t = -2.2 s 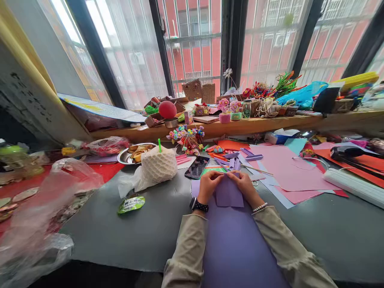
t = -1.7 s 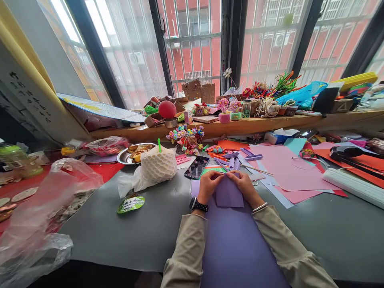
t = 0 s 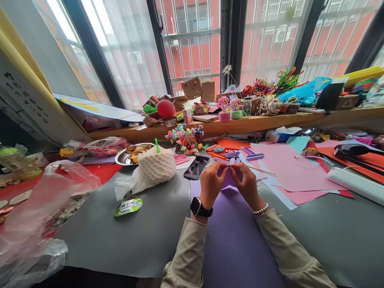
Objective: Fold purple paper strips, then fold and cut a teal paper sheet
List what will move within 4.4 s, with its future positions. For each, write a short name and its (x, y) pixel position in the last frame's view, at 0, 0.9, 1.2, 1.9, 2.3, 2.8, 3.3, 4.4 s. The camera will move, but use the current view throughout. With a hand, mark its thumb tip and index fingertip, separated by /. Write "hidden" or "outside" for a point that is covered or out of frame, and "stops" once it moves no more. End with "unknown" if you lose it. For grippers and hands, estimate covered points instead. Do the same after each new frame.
purple paper piece: (229, 179) (233, 178) (233, 178) (230, 184) (229, 188) stops
left hand: (226, 169)/(227, 167) (229, 169)/(231, 170) (230, 169)/(231, 171) (225, 168)/(226, 169) (225, 171)/(220, 163) (225, 171)/(213, 162) stops

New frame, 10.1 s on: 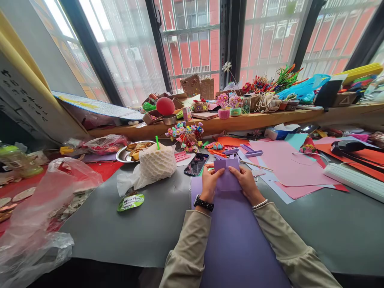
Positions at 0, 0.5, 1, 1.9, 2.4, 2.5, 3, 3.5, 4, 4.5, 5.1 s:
purple paper piece: (228, 175) (227, 175) (227, 175) (226, 173) (227, 174) (227, 173) (227, 173) (225, 171) (226, 169) (225, 167) (225, 166)

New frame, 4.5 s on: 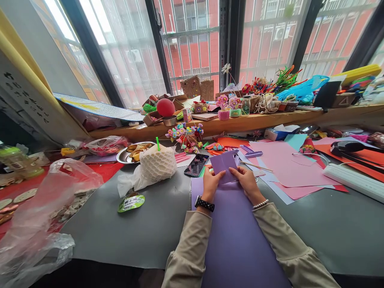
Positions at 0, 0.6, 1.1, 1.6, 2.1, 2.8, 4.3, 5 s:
purple paper piece: (226, 168) (225, 167) (226, 164) (244, 156) (251, 155) (227, 160) (227, 161) (219, 166)
purple paper strip: hidden hidden hidden (225, 168) (223, 167) (217, 180) stops
left hand: (226, 171)/(215, 167) (225, 169)/(214, 167) (228, 172)/(217, 166) (232, 177)/(227, 173) (228, 174)/(220, 168) (215, 164)/(217, 165) (203, 163)/(207, 164) (220, 167)/(220, 169)
right hand: (231, 169)/(229, 170) (230, 168)/(228, 170) (230, 168)/(230, 170) (244, 162)/(243, 164) (244, 162)/(248, 162) (232, 167)/(232, 163) (237, 166)/(235, 157) (230, 173)/(223, 163)

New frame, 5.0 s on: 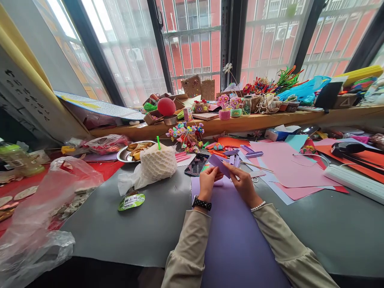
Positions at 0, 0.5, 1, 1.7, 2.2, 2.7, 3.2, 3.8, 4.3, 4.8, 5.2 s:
purple paper piece: (220, 166) (216, 165) (229, 178) (232, 180) (233, 180) (232, 179) (224, 171) (224, 170) (223, 170) stops
left hand: (221, 167)/(220, 169) (217, 164)/(217, 167) (229, 172)/(230, 173) (232, 175)/(233, 177) (234, 176)/(234, 178) (232, 174)/(230, 177) (222, 168)/(223, 169) (223, 168)/(223, 169) (223, 168)/(223, 169) (220, 166)/(220, 167) (219, 166)/(219, 167)
right hand: (230, 173)/(223, 162) (225, 178)/(216, 169) (231, 168)/(227, 168) (231, 168)/(229, 170) (232, 168)/(232, 172) (231, 168)/(229, 169) (227, 172)/(225, 174) stops

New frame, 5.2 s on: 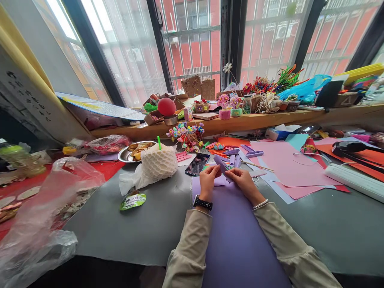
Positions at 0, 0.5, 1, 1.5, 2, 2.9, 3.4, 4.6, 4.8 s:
purple paper piece: (223, 167) (221, 165) (221, 166) (219, 171) (210, 167) (224, 168) (225, 166) stops
left hand: (220, 166)/(221, 167) (222, 166)/(221, 168) (224, 168)/(223, 168) (227, 170)/(228, 168) (215, 163)/(215, 162) (226, 171)/(229, 171) (222, 169)/(225, 169) (217, 167)/(218, 168) (217, 167)/(218, 168)
right hand: (226, 173)/(226, 175) (227, 172)/(227, 174) (229, 170)/(228, 172) (226, 173)/(224, 172) (230, 169)/(229, 171) (230, 172)/(226, 171) (235, 168)/(232, 167) (239, 166)/(237, 166) (239, 165)/(237, 166)

